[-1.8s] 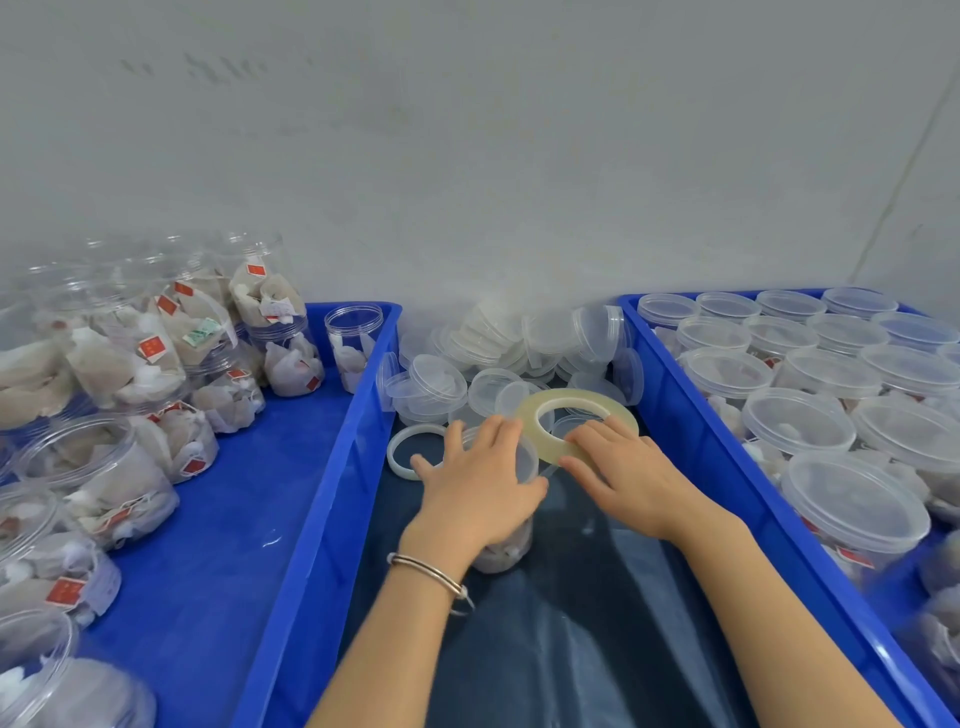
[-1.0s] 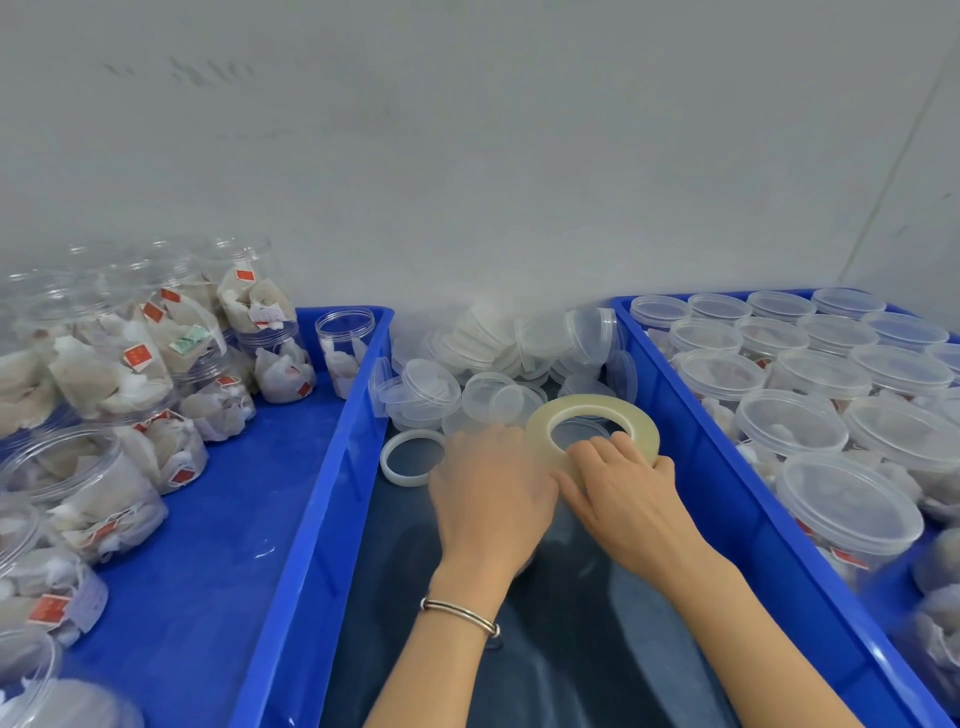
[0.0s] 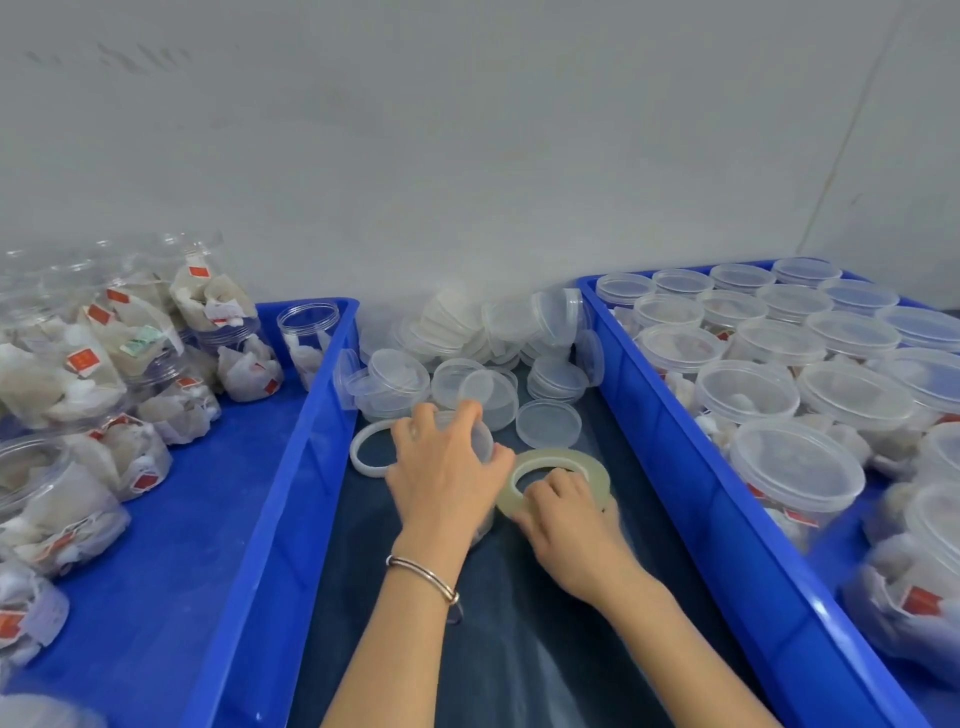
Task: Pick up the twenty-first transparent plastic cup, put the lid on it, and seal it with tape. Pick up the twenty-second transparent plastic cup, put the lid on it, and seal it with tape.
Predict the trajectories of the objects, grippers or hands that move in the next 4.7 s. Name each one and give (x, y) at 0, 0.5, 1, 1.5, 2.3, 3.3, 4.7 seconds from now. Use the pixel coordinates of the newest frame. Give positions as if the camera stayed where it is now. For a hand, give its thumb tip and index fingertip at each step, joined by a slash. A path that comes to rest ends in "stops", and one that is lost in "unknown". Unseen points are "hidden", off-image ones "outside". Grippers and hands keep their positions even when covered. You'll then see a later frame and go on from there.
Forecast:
clear plastic cup of tea bags: (458, 483) (583, 372) (664, 349) (736, 345) (766, 406) hidden (715, 425)
clear plastic cup of tea bags: (53, 357) (53, 357) (53, 357) (53, 357) (53, 357) (53, 357) (415, 472)
left hand: (495, 441)/(477, 415) (558, 351)/(526, 322) (669, 326)/(633, 289) (738, 337)/(702, 295) (774, 434)/(741, 354) (136, 393)/(61, 329) (459, 477)/(419, 487)
right hand: (518, 511)/(531, 507) (673, 403)/(688, 379) (705, 390)/(696, 359) (772, 418)/(746, 398) (779, 376)/(754, 356) (168, 442)/(152, 404) (502, 444)/(509, 417)

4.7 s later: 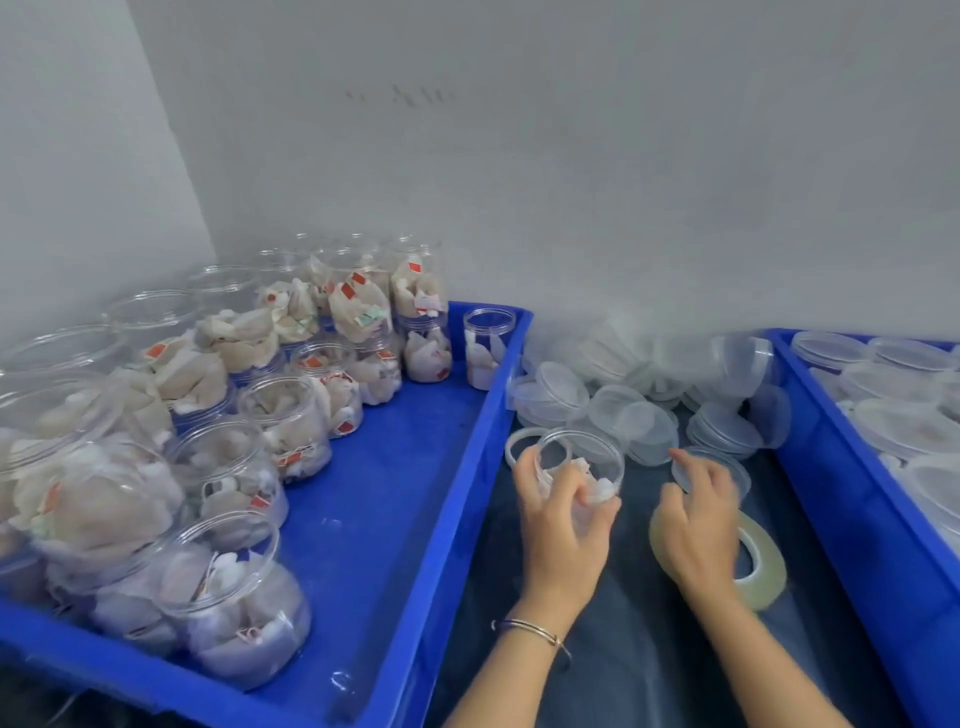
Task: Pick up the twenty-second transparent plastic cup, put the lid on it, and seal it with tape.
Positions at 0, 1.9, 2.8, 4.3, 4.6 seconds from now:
yellowish tape roll: (725, 555) (725, 555) (725, 555) (777, 491) (793, 489)
clear plastic cup of tea bags: (578, 483) (623, 532) (645, 526) (706, 530) (706, 530)
translucent round plastic lid: (711, 474) (621, 472) (644, 482) (707, 482) (707, 482)
left hand: (629, 500)/(592, 497) (639, 542)/(617, 460) (688, 547)/(626, 443) (736, 464)/(739, 481) (763, 494)/(745, 429)
right hand: (666, 481)/(675, 456) (583, 476)/(600, 441) (706, 604)/(711, 571) (755, 511)/(778, 515) (774, 498)/(792, 511)

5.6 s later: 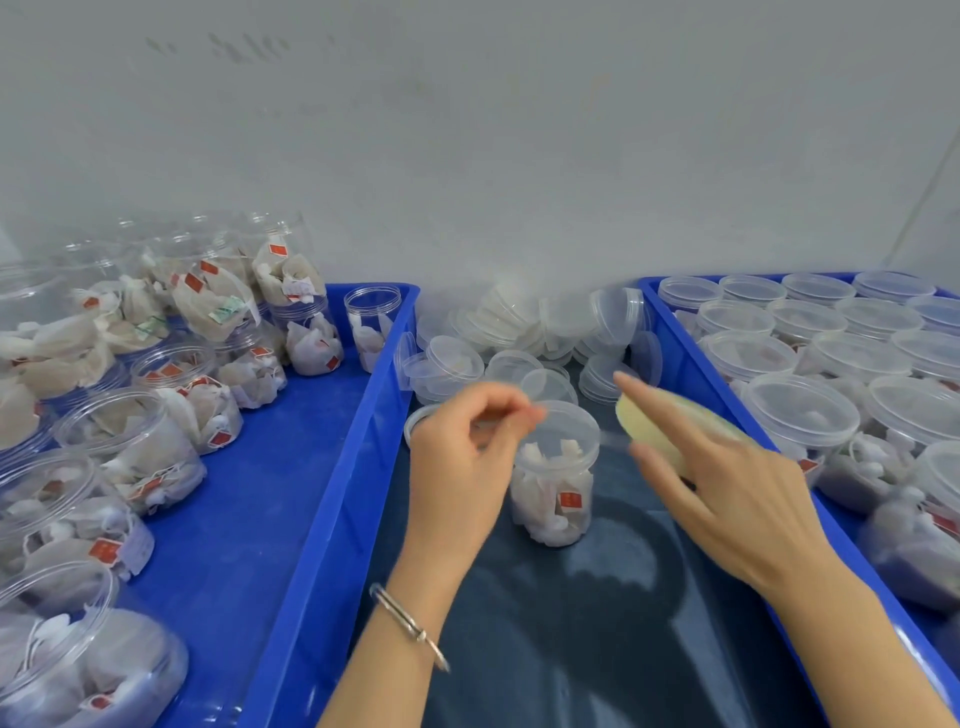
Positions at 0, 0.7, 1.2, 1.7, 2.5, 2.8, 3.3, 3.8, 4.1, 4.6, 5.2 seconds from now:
yellowish tape roll: (675, 435) (672, 458) (664, 456) (658, 447) (624, 436) (630, 409) (596, 421) (621, 423) (627, 429) (595, 417) (587, 414)
clear plastic cup of tea bags: (554, 480) (554, 480) (549, 476) (561, 467) (471, 472) (507, 499) (545, 498) (540, 499) (512, 495) (530, 506) (518, 505)
translucent round plastic lid: (555, 434) (555, 434) (549, 433) (564, 424) (466, 428) (506, 458) (543, 457) (532, 454) (510, 450) (530, 465) (513, 453)
left hand: (531, 425)/(531, 431) (519, 477)/(518, 491) (521, 473)/(518, 485) (539, 452)/(539, 410) (507, 494)/(465, 434) (528, 543)/(498, 466) (540, 537)/(521, 427) (602, 493)/(511, 405) (549, 504)/(510, 415) (534, 536)/(544, 427) (566, 466)/(543, 421)
right hand: (631, 448)/(611, 373) (610, 491)/(592, 422) (615, 489)/(583, 421) (605, 457)/(590, 406) (614, 462)/(633, 480) (602, 426)/(629, 436) (584, 442)/(592, 445) (599, 454)/(616, 461) (609, 458)/(651, 469) (594, 440)/(602, 444) (565, 437)/(584, 444)

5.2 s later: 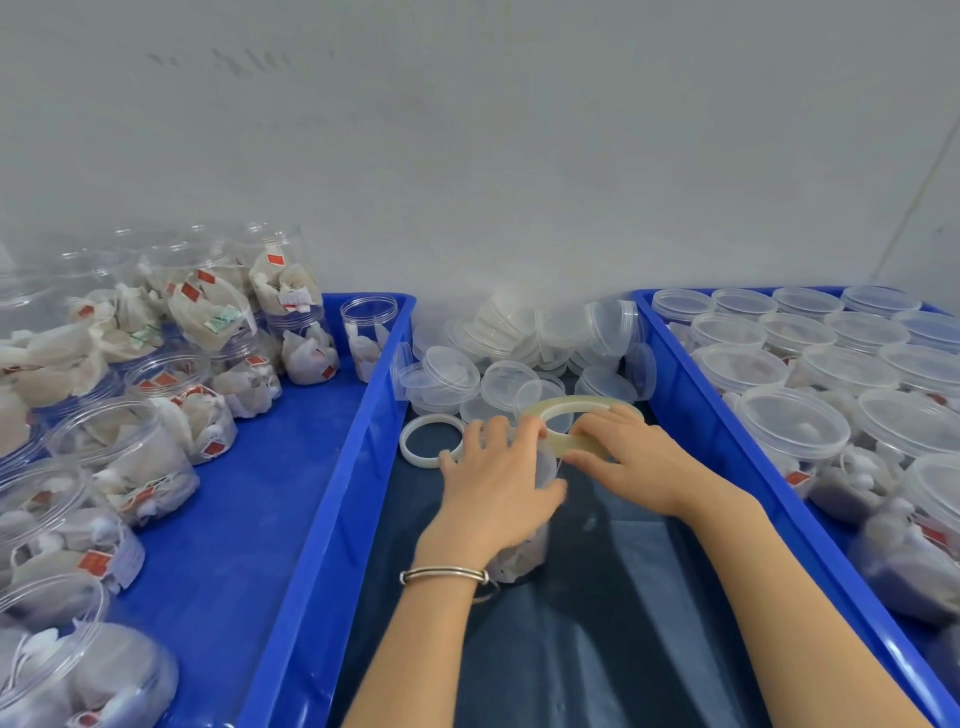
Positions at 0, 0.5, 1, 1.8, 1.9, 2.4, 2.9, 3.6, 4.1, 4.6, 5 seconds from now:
yellowish tape roll: (582, 425) (587, 430) (623, 442) (589, 468) (579, 481) (591, 489) stops
clear plastic cup of tea bags: (514, 518) (515, 509) (513, 506) (495, 491) (491, 493) hidden hidden hidden (810, 422) hidden hidden
translucent round plastic lid: (510, 465) (511, 462) (510, 456) (490, 446) (487, 446) hidden hidden hidden (811, 397) hidden hidden
left hand: (562, 478)/(539, 433) (558, 457)/(550, 441) (556, 454)/(551, 437) (541, 443)/(529, 412) (537, 457)/(522, 420) unknown
right hand: (561, 449)/(579, 456) (562, 453)/(572, 454) (580, 458)/(600, 474) (554, 485)/(567, 495) (547, 500)/(562, 500) unknown

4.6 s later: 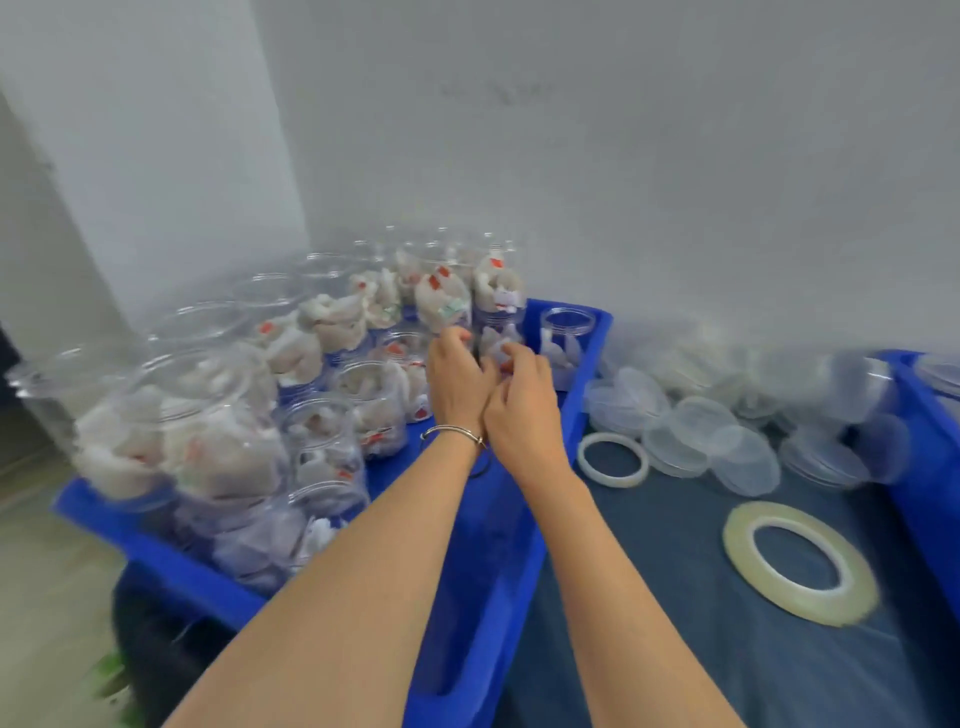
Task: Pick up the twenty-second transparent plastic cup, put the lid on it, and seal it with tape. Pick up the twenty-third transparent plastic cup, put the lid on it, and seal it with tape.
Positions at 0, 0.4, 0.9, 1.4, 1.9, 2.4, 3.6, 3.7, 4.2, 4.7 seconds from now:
clear plastic cup of tea bags: (333, 311) (333, 311) (328, 299) (356, 286) (658, 409) (668, 511) (702, 538) (701, 537) (711, 552) (702, 544)
translucent round plastic lid: (744, 461) (744, 461) (744, 461) (744, 461) (744, 461) (747, 452) (717, 476) (716, 475) (724, 496) (718, 485)
left hand: (479, 361)/(457, 342) (385, 339)/(366, 289) (352, 296)/(333, 257) (371, 259)/(383, 249) (659, 363)/(662, 351) (726, 506)/(686, 462) (723, 525)/(710, 468) (713, 521)/(703, 464) (735, 561)/(716, 480) (689, 528)/(680, 506)
right hand: (494, 372)/(496, 348) (455, 422)/(450, 391) (446, 426)/(442, 395) (458, 405)/(471, 360) (607, 449)/(679, 387) (711, 468)/(734, 422) (686, 459)/(718, 470) (679, 460)/(715, 470) (699, 533)/(667, 497) (685, 490)/(702, 496)

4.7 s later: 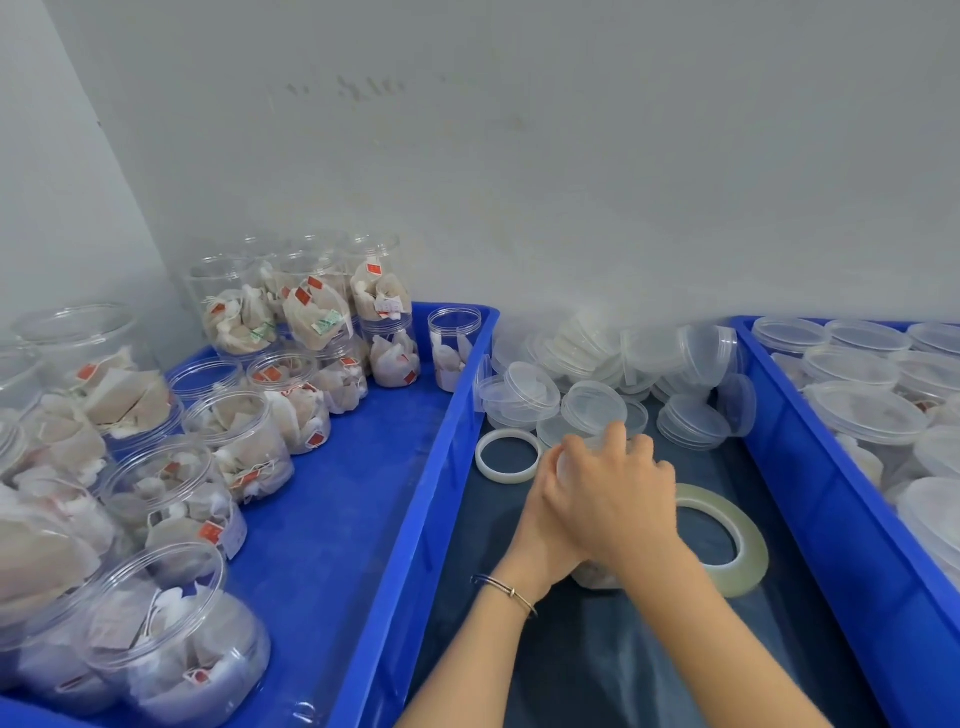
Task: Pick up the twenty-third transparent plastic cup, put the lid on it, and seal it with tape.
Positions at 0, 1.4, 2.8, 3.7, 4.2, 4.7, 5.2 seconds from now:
yellowish tape roll: (705, 539) (705, 539) (711, 477) (717, 470) (782, 534) (762, 519) (721, 506)
clear plastic cup of tea bags: (594, 525) (608, 522) (615, 533) (615, 533) (615, 533) (615, 533) (608, 520)
translucent round plastic lid: (597, 468) (609, 477) (617, 486) (617, 486) (617, 486) (617, 486) (609, 478)
left hand: (578, 514)/(571, 493) (642, 539)/(571, 425) (665, 433)/(665, 443) (662, 444)/(671, 447) (562, 541)/(562, 532) (552, 525)/(556, 515) (559, 499)/(546, 466)
right hand: (567, 479)/(583, 481) (672, 450)/(670, 407) (690, 506)/(719, 503) (710, 487)/(716, 469) (711, 556)/(674, 500) (695, 523)/(666, 463) (674, 523)/(646, 471)

